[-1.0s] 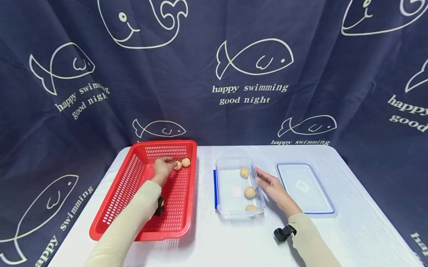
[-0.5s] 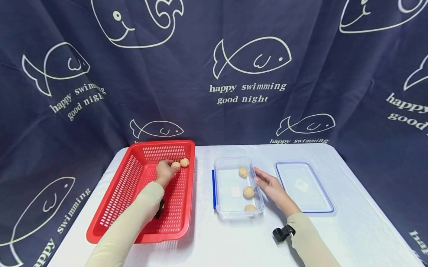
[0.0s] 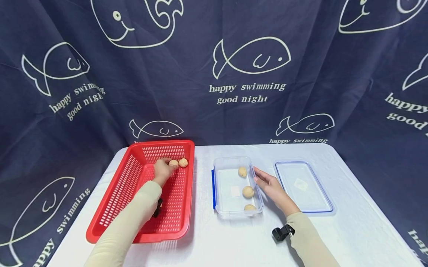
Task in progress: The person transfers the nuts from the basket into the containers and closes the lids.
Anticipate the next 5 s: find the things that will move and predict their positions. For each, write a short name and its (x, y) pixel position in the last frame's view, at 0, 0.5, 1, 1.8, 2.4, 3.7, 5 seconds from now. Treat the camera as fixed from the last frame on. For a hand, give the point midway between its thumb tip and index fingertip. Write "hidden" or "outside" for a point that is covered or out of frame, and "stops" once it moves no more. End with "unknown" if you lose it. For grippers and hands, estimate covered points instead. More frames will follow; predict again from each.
walnut: (174, 164) (172, 156) (177, 146) (208, 143) (233, 163) (237, 180) hidden
left hand: (177, 164) (176, 155) (180, 146) (212, 143) (238, 163) (241, 180) (260, 162)

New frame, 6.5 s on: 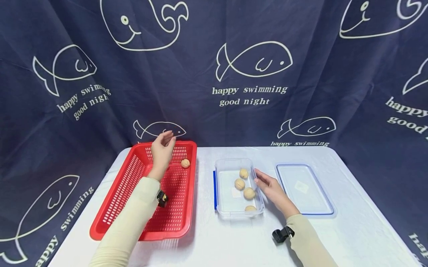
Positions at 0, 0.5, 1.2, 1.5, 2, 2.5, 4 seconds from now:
walnut: (165, 165) (165, 165) (165, 165) (165, 165) (166, 162) (165, 158) (201, 144)
left hand: (177, 135) (165, 147) (168, 164) (168, 165) (169, 162) (168, 157) (205, 144)

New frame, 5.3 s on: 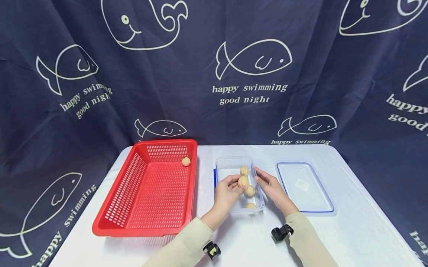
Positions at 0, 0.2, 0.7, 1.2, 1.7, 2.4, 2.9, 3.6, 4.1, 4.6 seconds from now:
walnut: (243, 182) (244, 186) (245, 194) (247, 197) stops
left hand: (248, 183) (249, 187) (250, 194) (249, 192) (257, 185) (230, 148) (192, 142) (185, 151) (188, 159) (190, 163)

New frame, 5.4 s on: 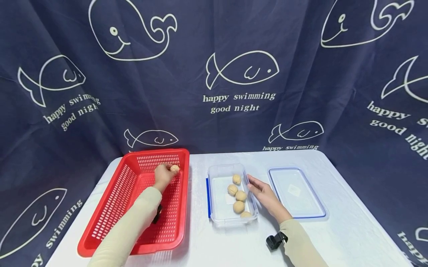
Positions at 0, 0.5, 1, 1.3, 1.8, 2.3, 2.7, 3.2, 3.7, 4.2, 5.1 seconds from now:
walnut: (175, 170) (179, 164) (180, 159) (189, 155) (213, 160) (229, 180) (231, 190) (231, 198) stops
left hand: (178, 170) (182, 165) (185, 160) (193, 156) (217, 161) (233, 181) (236, 191) (235, 199) (236, 192) (263, 187) (291, 206)

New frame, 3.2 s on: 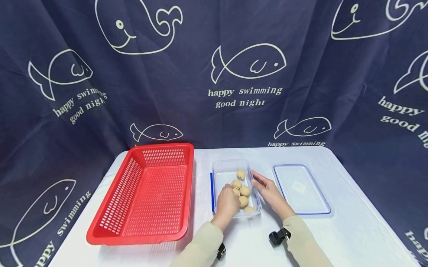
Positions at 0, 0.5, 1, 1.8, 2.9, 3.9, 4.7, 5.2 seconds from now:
clear plastic lid with blue rim: (302, 189) (302, 189) (302, 189) (302, 189) (299, 187) (271, 171) (239, 160) (238, 155)
left hand: (239, 194) (240, 187) (267, 183) (295, 202) (296, 201) (264, 185) (228, 175) (222, 165)
right hand: (256, 177) (260, 176) (287, 172) (326, 188) unknown

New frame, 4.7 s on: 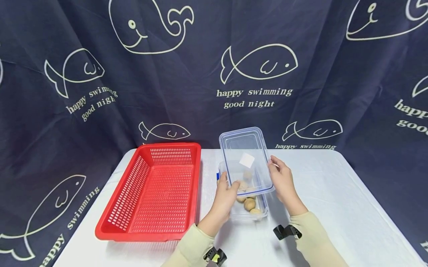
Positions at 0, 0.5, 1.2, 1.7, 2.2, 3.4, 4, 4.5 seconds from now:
clear plastic lid with blue rim: (247, 161) (246, 156) (252, 166) (251, 177) (248, 184) (243, 187) (243, 187) hidden
left hand: (235, 177) (230, 166) (225, 168) (230, 174) (226, 177) (225, 187) (221, 190) unknown
right hand: (276, 160) (277, 156) (278, 154) (275, 162) (270, 170) (265, 179) (266, 184) unknown

